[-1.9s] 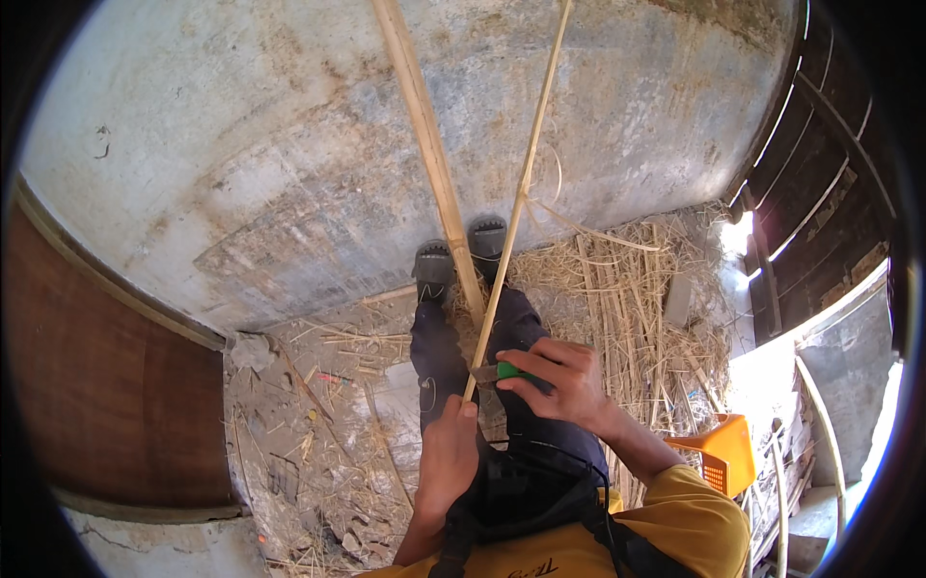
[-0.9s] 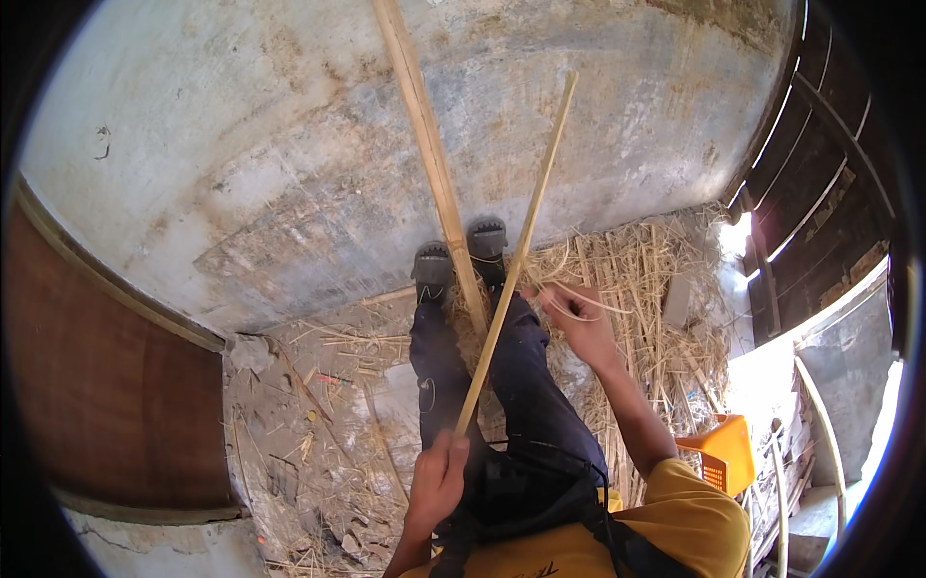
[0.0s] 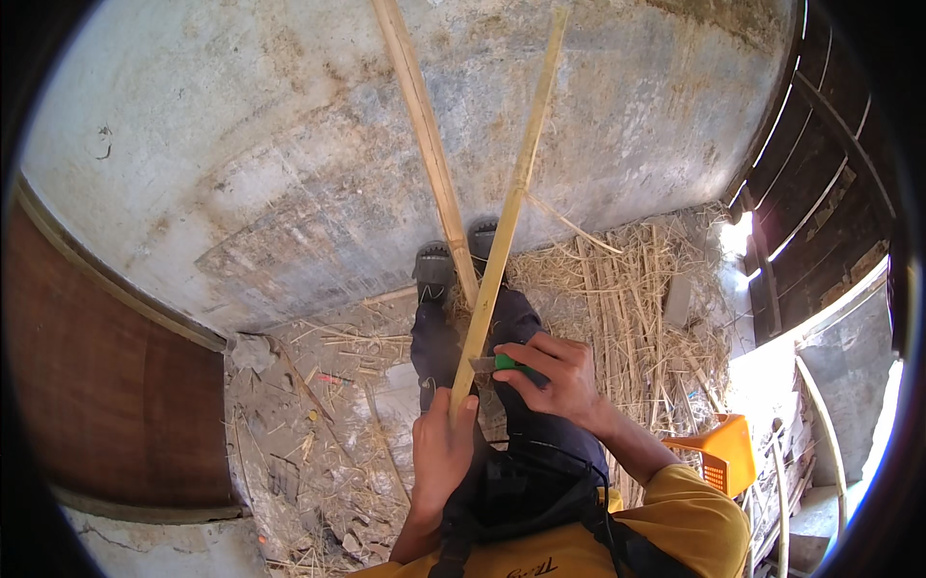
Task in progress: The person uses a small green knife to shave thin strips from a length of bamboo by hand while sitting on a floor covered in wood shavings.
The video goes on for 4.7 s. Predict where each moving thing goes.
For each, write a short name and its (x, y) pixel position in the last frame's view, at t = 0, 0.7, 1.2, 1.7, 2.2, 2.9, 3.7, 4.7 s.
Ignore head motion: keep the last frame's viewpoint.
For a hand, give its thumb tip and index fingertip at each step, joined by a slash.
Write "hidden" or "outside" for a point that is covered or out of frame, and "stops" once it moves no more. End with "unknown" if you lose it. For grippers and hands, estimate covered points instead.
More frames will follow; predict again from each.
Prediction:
thin flat bamboo strip: (514, 207) (515, 272) (517, 277) (509, 215) (516, 213) (567, 273) (523, 207) (542, 272)
small green knife: (502, 363) (547, 284) (539, 296) (507, 368) (507, 362) (593, 253) (499, 372) (591, 262)
left hand: (472, 400)/(462, 406) (472, 439)/(461, 454) (464, 446)/(464, 455) (455, 408)/(470, 430) (461, 407)/(475, 429) (479, 457)/(484, 477) (458, 402)/(472, 427) (471, 450)/(478, 476)
right hand: (497, 376)/(501, 350) (541, 293)/(550, 277) (543, 291)/(525, 311) (501, 379)/(504, 357) (500, 375)/(508, 351) (584, 258)/(590, 250) (493, 384)/(503, 363) (578, 265)/(587, 257)

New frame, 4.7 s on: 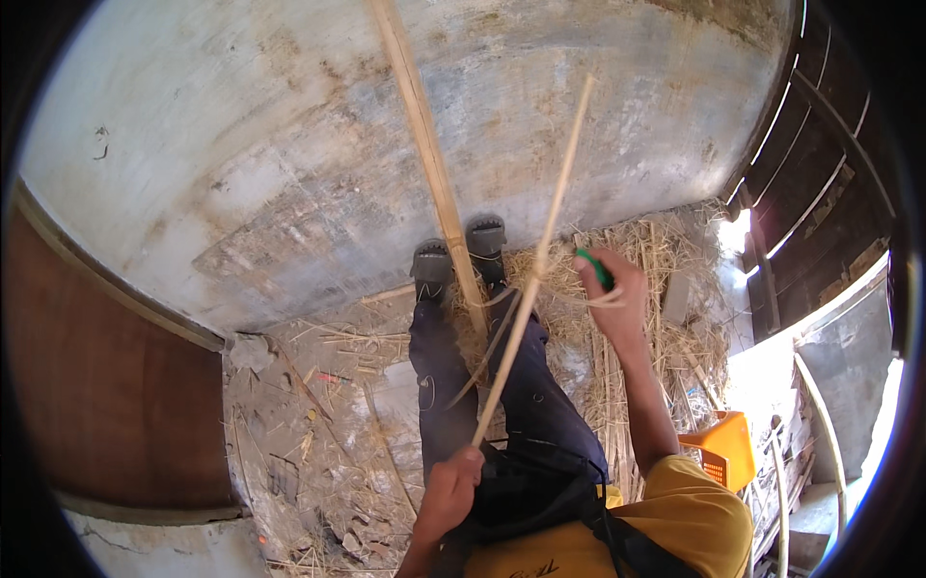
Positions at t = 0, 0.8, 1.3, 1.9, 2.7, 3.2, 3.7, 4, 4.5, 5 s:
thin flat bamboo strip: (538, 269) (525, 202) (519, 226) (511, 272) (514, 217) (540, 259) (517, 220) (512, 223) (498, 229) (508, 271)
small green knife: (587, 259) (509, 354) (527, 315) (537, 291) (499, 364) (593, 273) (495, 379) (500, 369) (497, 357) (539, 289)
left hand: (469, 449)/(477, 475) (465, 401)/(477, 420) (466, 421)/(473, 438) (452, 444)/(461, 467) (459, 407)/(467, 430) (471, 436)/(479, 467) (456, 411)/(478, 440) (457, 414)/(477, 443) (453, 424)/(466, 456) (457, 449)/(469, 479)
right hand: (575, 262)/(584, 254) (502, 363)/(514, 343) (516, 331)/(524, 314) (532, 294)/(526, 296) (493, 376)/(502, 355) (575, 276)/(581, 267) (493, 390)/(501, 370) (494, 381)/(503, 361) (491, 370)/(502, 349) (522, 292)/(535, 284)

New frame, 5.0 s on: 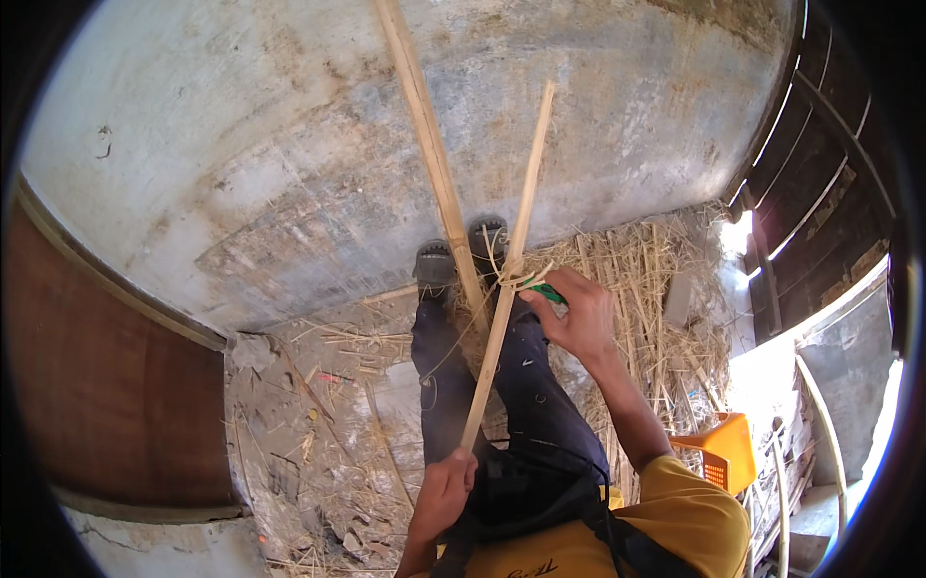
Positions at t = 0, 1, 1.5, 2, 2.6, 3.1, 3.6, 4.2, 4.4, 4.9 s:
thin flat bamboo strip: (512, 272) (514, 255) (517, 270) (528, 267) (517, 256) (533, 240) (511, 215) (520, 230) (520, 252) (518, 250)
small green knife: (543, 289) (526, 316) (541, 299) (552, 299) (557, 297) (541, 307) (519, 349) (537, 317) (548, 292) (547, 293)
left hand: (460, 449)/(470, 479) (457, 435)/(470, 465) (460, 435)/(485, 464) (459, 424)/(493, 449) (457, 416)/(494, 445) (476, 408)/(489, 413) (468, 395)/(481, 410) (473, 408)/(484, 428) (473, 424)/(482, 444) (469, 424)/(476, 444)
right hand: (526, 292)/(539, 285) (517, 327)/(529, 311) (530, 307)/(537, 294) (551, 287)/(530, 300) (547, 298)/(529, 301) (509, 318)/(504, 311) (513, 361)/(514, 339) (527, 328)/(534, 307) (540, 302)/(546, 283) (540, 300)/(546, 284)

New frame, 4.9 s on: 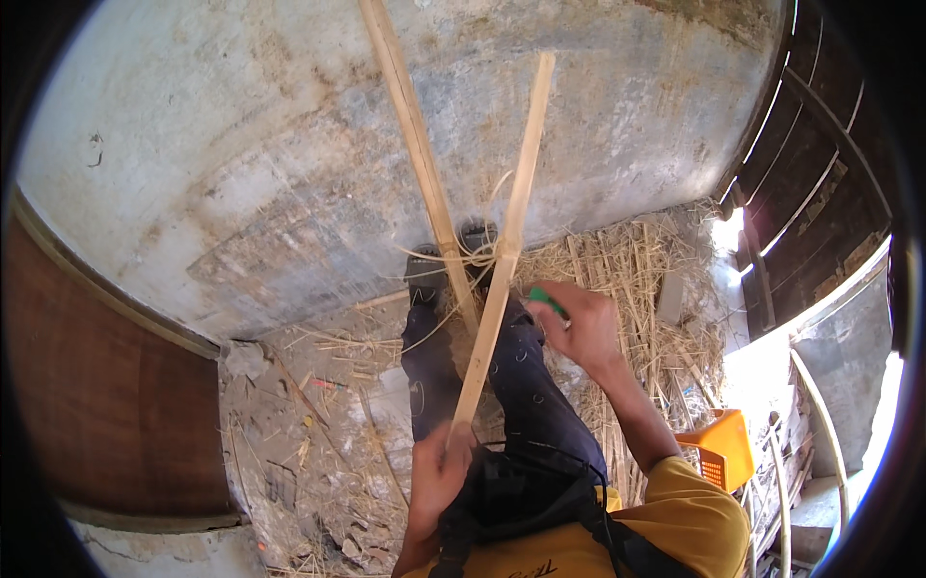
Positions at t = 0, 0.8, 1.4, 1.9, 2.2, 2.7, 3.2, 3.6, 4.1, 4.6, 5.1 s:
thin flat bamboo strip: (508, 253) (500, 224) (505, 267) (489, 219) (491, 223) (506, 275) (495, 234) (494, 241) (497, 267) (500, 243) (509, 255)
small green knife: (538, 296) (507, 353) (533, 290) (497, 360) (502, 348) (525, 293) (496, 355) (500, 340) (527, 288) (499, 364) (527, 311)
left hand: (463, 428)/(470, 448) (457, 401)/(470, 432) (459, 438)/(467, 466) (452, 401)/(462, 431) (459, 406)/(463, 431) (463, 437)/(465, 449) (462, 416)/(464, 428) (463, 422)/(463, 431) (463, 442)/(465, 449) (466, 421)/(468, 425) (472, 433)/(473, 450)
right hand: (531, 303)/(537, 286) (499, 367)/(505, 346) (526, 299)/(532, 284) (487, 373)/(495, 352) (492, 359)/(502, 340) (514, 308)/(520, 295) (488, 369)/(496, 347) (492, 356)/(501, 334) (515, 300)/(520, 288) (492, 378)/(496, 353) (514, 322)/(524, 305)

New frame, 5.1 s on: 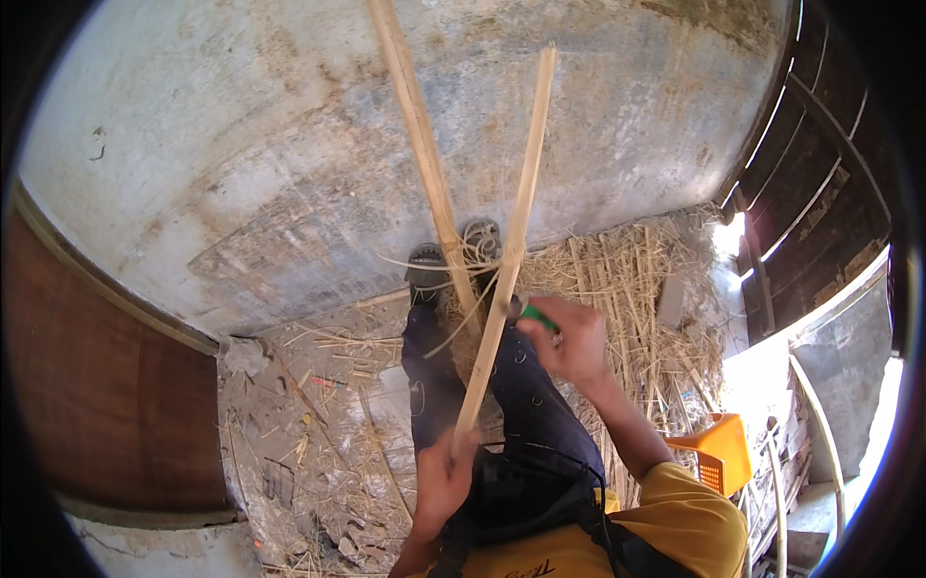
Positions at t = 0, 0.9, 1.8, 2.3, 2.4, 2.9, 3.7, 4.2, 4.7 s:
thin flat bamboo strip: (512, 256) (514, 237) (495, 185) (507, 220) (508, 234) (492, 196) (520, 249) (502, 191) (512, 218)
small green knife: (530, 312) (516, 346) (499, 370) (531, 296) (538, 279) (494, 378) (542, 273) (504, 369) (539, 300)
left hand: (472, 433)/(473, 451) (477, 416)/(476, 420) (451, 404)/(465, 435) (457, 430)/(467, 460) (460, 437)/(469, 466) (449, 409)/(461, 438) (464, 440)/(470, 468) (456, 413)/(466, 433) (463, 437)/(470, 453)
right hand: (517, 323)/(526, 307) (487, 356)/(491, 357) (489, 383)/(498, 359) (516, 308)/(527, 293) (526, 288)/(537, 274) (487, 390)/(495, 369) (532, 284)/(539, 277) (494, 379)/(505, 360) (522, 313)/(534, 296)

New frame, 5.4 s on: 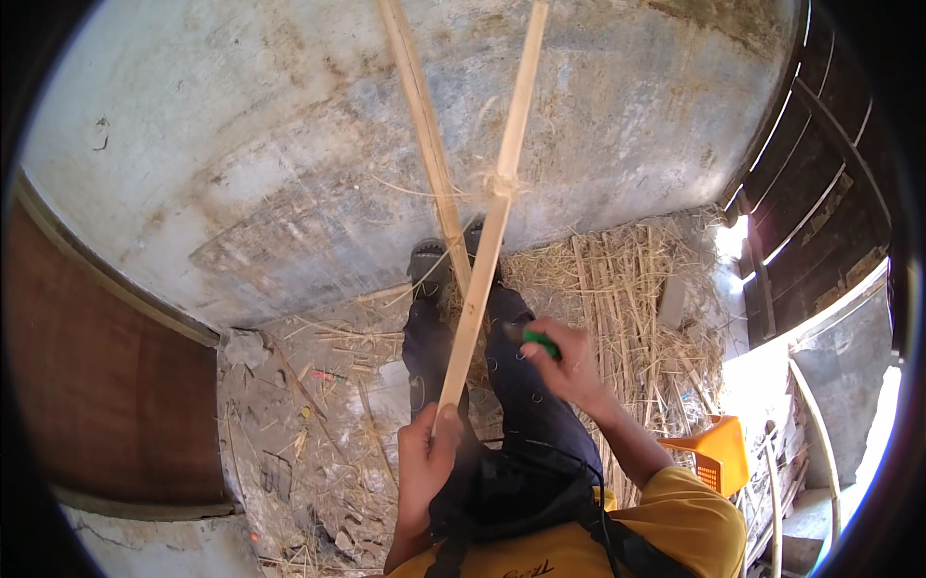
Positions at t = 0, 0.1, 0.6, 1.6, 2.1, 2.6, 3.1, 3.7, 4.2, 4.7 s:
thin flat bamboo strip: (502, 192) (505, 181) (504, 179) (512, 247) (530, 202) (523, 228) (510, 261) (510, 211) (520, 251) (520, 233)
small green knife: (532, 338) (505, 367) (502, 358) (533, 277) (512, 360) (529, 313) (532, 284) (512, 342) (555, 272) (527, 322)
left hand: (451, 410)/(458, 432) (453, 404)/(461, 426) (455, 407)/(463, 425) (457, 439)/(462, 461) (467, 413)/(475, 438) (466, 430)/(471, 456) (455, 452)/(459, 472) (453, 427)/(457, 440) (461, 449)/(465, 462) (462, 433)/(466, 450)
right hand: (517, 349)/(524, 333) (495, 375)/(505, 356) (492, 369)/(506, 350) (522, 287)/(533, 279) (501, 372)/(512, 355) (516, 327)/(530, 311) (520, 296)/(529, 286) (501, 353)/(513, 339) (544, 281)/(554, 274) (518, 331)/(531, 317)

